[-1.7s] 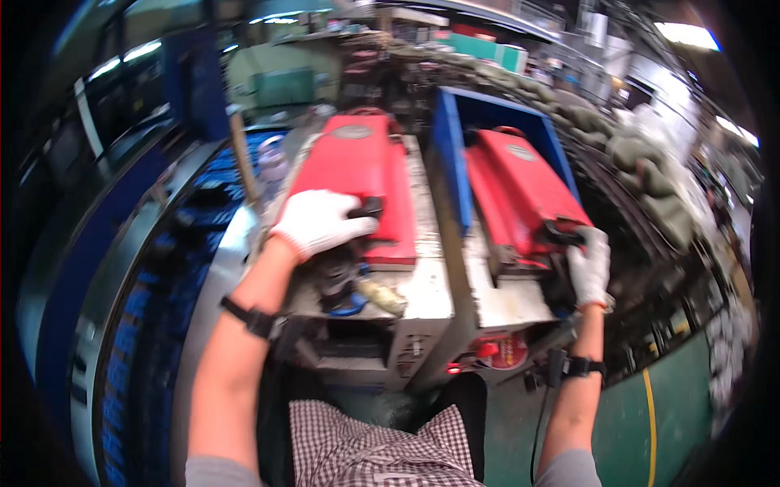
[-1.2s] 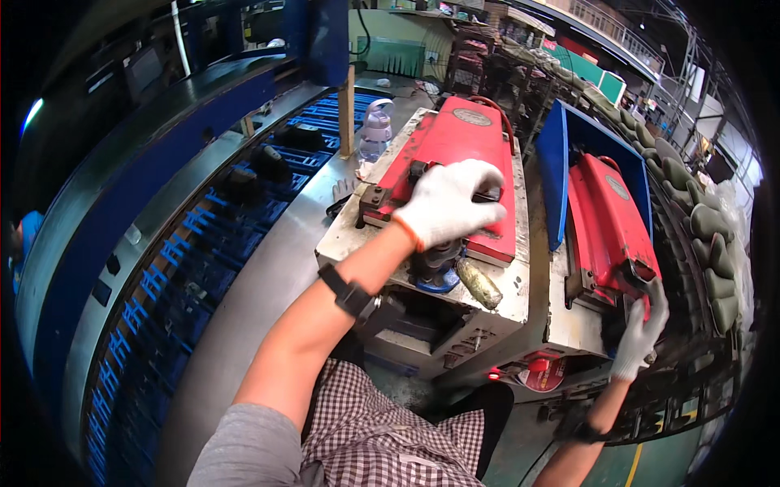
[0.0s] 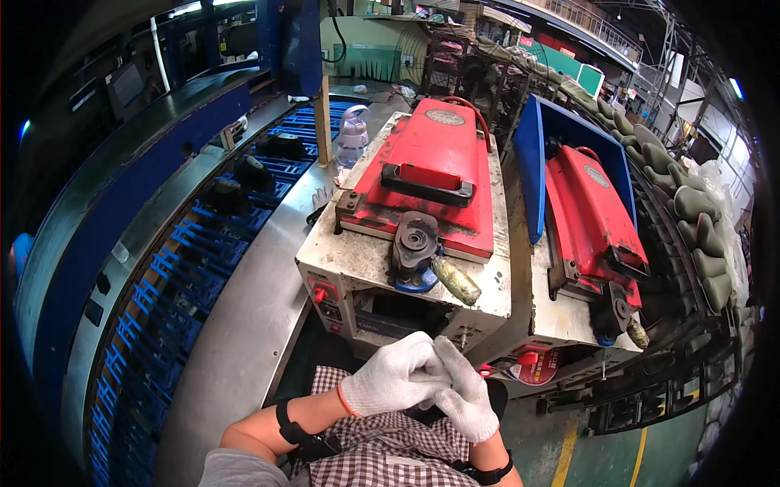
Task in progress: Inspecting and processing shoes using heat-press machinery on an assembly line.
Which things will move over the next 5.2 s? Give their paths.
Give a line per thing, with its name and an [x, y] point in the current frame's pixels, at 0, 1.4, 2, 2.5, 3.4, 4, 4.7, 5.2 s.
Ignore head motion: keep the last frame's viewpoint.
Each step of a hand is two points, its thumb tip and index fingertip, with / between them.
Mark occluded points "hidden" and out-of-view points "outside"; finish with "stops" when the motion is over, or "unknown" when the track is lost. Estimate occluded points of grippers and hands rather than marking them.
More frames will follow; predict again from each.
red heat-press lid with black handle: [433, 164] [433, 164] [433, 164] [439, 165] [500, 73] [434, 91] stops
press locking lever with yellowish taped handle: [455, 280] [455, 280] [455, 280] [448, 283] [371, 274] stops
black slip-on shoe on a green last: hidden hidden hidden hidden [422, 165] [399, 219] [288, 369] [292, 372]
left hand: [442, 384]/[440, 365] [435, 379]/[433, 355] [442, 362]/[439, 346] [441, 204]/[437, 193] [438, 71]/[437, 28] [267, 221]/[290, 200] [263, 339]/[274, 324] [268, 341]/[278, 329]
right hand: [431, 393]/[438, 342] [422, 402]/[442, 336] [424, 382]/[433, 330] [455, 265]/[443, 251] [417, 178]/[440, 155] [509, 240]/[463, 217] [351, 379]/[315, 392] [348, 382]/[311, 396]

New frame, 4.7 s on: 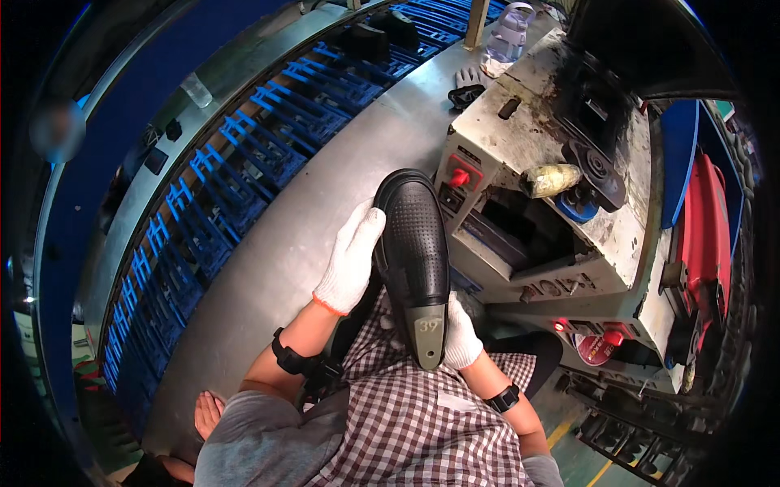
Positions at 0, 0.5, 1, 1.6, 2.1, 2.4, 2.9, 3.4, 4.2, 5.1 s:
black slip-on shoe on a green last: [413, 262] [412, 265] [411, 263] [358, 181] [308, 62] [306, 74] [314, 73] stops
black slip-on shoe on a green last: hidden hidden hidden hidden hidden hidden hidden hidden [131, 220] [193, 213]
left hand: [377, 212]/[391, 198] [377, 215]/[389, 203] [381, 219]/[386, 203] [356, 204]/[374, 185] [324, 77]/[299, 69] [335, 96]/[306, 85] [346, 169]/[339, 147] [341, 162]/[337, 148] [342, 161]/[338, 146] [182, 189]/[181, 228]
right hand: [452, 285]/[402, 286] [445, 287]/[398, 291] [442, 288]/[400, 292] [408, 242]/[408, 205] [479, 270]/[472, 256] [480, 273]/[473, 261] [438, 304]/[434, 298] [465, 316]/[463, 306] [469, 312]/[467, 305] [473, 318]/[471, 312]

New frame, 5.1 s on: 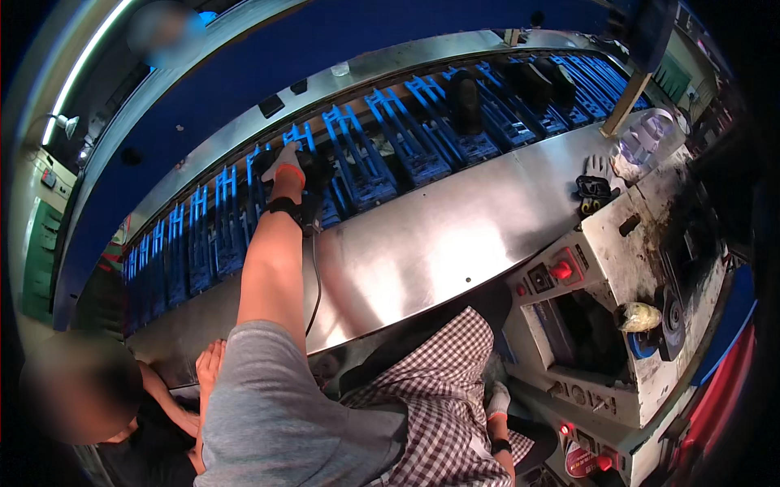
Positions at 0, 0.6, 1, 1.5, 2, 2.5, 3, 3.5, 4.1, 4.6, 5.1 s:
black slip-on shoe on a green last: [296, 170] [424, 231] [490, 255] [493, 268] [481, 267] [476, 265] [474, 266] [471, 265] [258, 288] [257, 302] [261, 314]
left hand: [294, 143]/[276, 176] [421, 277]/[381, 199] [470, 301]/[432, 223] [452, 251]/[446, 218] [447, 241]/[451, 222] [444, 240]/[450, 223] [444, 240]/[449, 221] [445, 241]/[445, 221] [256, 264]/[263, 248] [243, 269]/[256, 249] [231, 292]/[249, 277]
right hand: [496, 383]/[497, 378] [467, 328]/[491, 276] [439, 331]/[506, 273] [435, 344]/[501, 287] [427, 347]/[499, 284] [429, 346]/[498, 282] [429, 345]/[498, 281] [428, 342]/[496, 277] [316, 340]/[317, 259] [315, 355]/[320, 273] [306, 363]/[286, 316]

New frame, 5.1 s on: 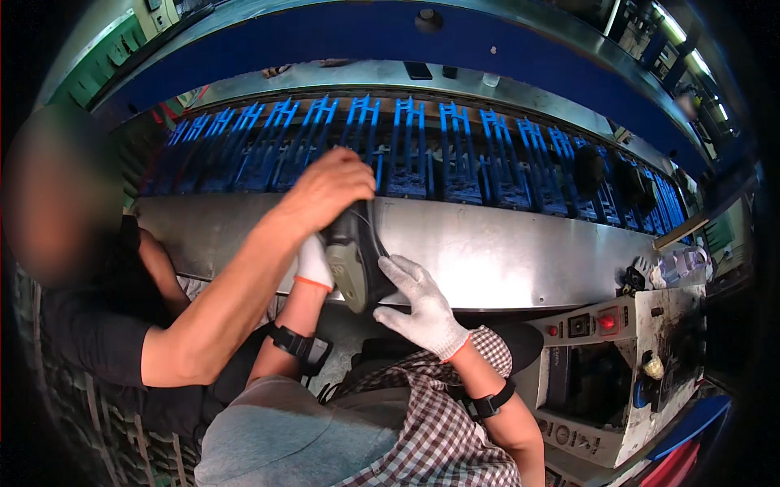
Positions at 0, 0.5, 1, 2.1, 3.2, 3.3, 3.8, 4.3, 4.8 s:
black slip-on shoe on a green last: [353, 243] [205, 318] stops
left hand: [313, 209]/[338, 204] [430, 246]/[438, 239] [476, 215]/[471, 200] [475, 212]/[473, 203] [528, 384]/[524, 385] [527, 386]/[521, 389] [530, 384]/[527, 384] [527, 385]/[526, 387] [529, 384]/[529, 378]
right hand: [381, 312]/[390, 258] [459, 323]/[455, 316] [466, 329]/[459, 327] [477, 324]/[472, 312] [522, 389]/[547, 372] [519, 390]/[544, 371] [525, 390]/[554, 373] [517, 389]/[544, 369] [529, 387]/[547, 367]

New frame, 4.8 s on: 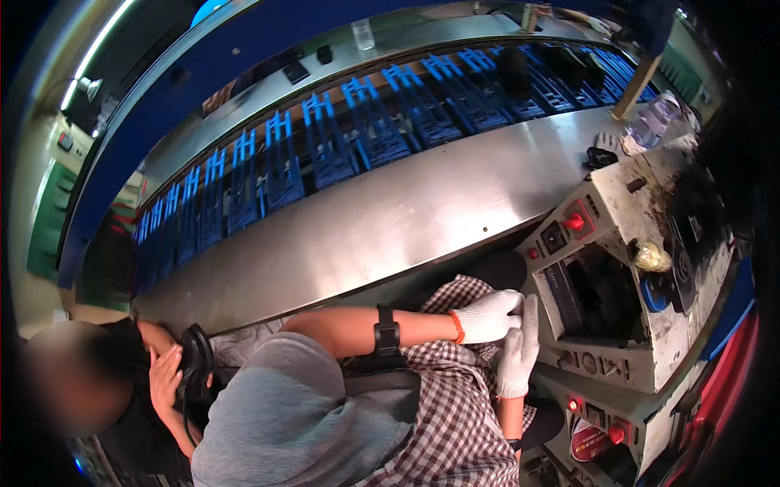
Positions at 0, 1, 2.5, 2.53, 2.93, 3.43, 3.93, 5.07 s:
left hand: [519, 322]/[518, 315] [519, 326]/[519, 323] [524, 334]/[547, 318] [523, 338]/[548, 320] [523, 335]/[530, 333] [517, 333]/[525, 330] [520, 329]/[520, 326] [461, 273]/[464, 247]
right hand: [514, 328]/[531, 298] [516, 331]/[539, 303] [510, 356]/[550, 321] [502, 358]/[533, 322] [496, 351]/[533, 313] [521, 337]/[550, 304] [512, 335]/[537, 301] [520, 328]/[529, 301]

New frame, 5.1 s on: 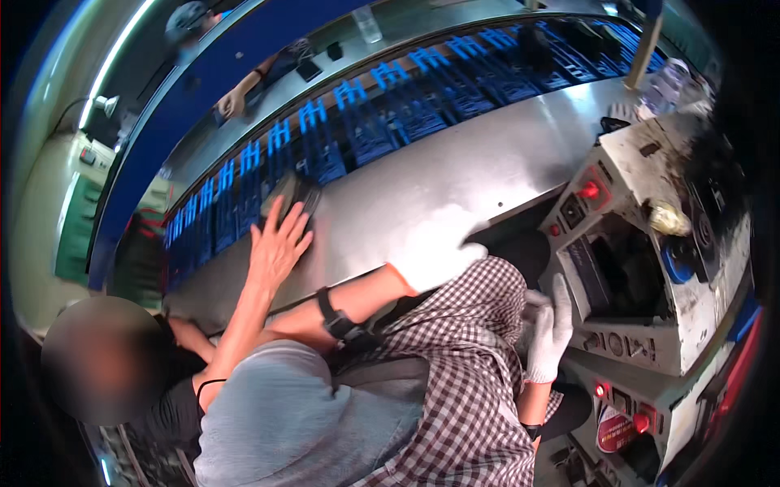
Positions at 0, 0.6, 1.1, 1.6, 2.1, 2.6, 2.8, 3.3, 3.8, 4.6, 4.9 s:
black slip-on shoe on a green last: [292, 205] [285, 224] [253, 227] [253, 227] [253, 227] [253, 227] [253, 227] [253, 227] [356, 206] [369, 194] [369, 194]
left hand: [476, 250]/[477, 224] [259, 178]/[262, 170] [422, 273]/[430, 252] [411, 254]/[415, 238] [413, 255]/[419, 241] [416, 255]/[422, 241] [418, 253]/[425, 241] [418, 252]/[424, 240] [362, 220]/[348, 200] [317, 149]/[314, 142] [410, 305]/[388, 256]
right hand: [540, 306]/[548, 277] [535, 290]/[542, 266] [526, 297]/[531, 274] [517, 302]/[519, 278] [516, 302]/[518, 278] stops

